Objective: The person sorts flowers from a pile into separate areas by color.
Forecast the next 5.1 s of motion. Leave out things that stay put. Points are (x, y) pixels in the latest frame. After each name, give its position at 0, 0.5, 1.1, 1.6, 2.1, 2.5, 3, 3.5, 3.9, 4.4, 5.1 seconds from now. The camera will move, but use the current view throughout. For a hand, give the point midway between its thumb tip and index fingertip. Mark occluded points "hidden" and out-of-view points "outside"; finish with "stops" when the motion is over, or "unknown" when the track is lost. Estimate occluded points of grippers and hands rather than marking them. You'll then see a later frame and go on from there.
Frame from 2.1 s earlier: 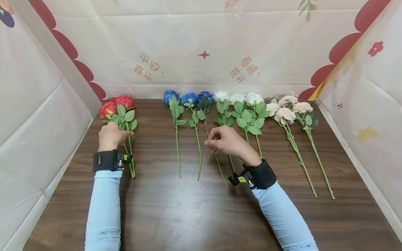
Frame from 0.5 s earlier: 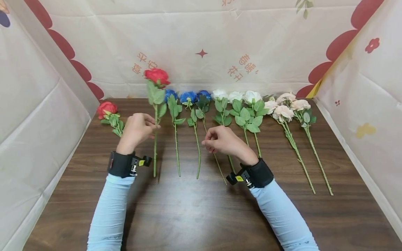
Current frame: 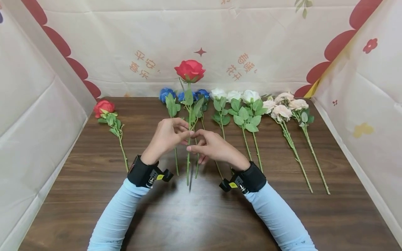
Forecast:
red rose: (190, 114) (190, 112) (190, 113) (182, 119) (154, 120) (152, 119) (151, 119) (155, 118) stops
left hand: (197, 131) (199, 129) (172, 112) (125, 104) (121, 105) (115, 105) (115, 105) (118, 106) (124, 107) (130, 109) (128, 132)
right hand: (195, 143) (195, 152) (197, 152) (191, 156) (166, 149) (162, 145) (162, 140) (161, 136) (168, 141) (194, 152) (199, 148)

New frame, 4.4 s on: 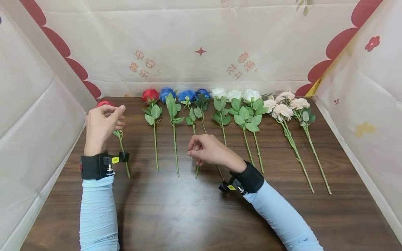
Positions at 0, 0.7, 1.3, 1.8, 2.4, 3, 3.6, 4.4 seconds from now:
red rose: (119, 134) (119, 134) (119, 128) (113, 126) (112, 121) (127, 112) (178, 115) (189, 116)
left hand: (130, 110) (128, 132) (126, 138) (125, 137) (119, 129) (136, 120) (180, 128) (194, 130)
right hand: (194, 153) (200, 149) (201, 147) (201, 148) (201, 148) (202, 147) (198, 148) (196, 152)

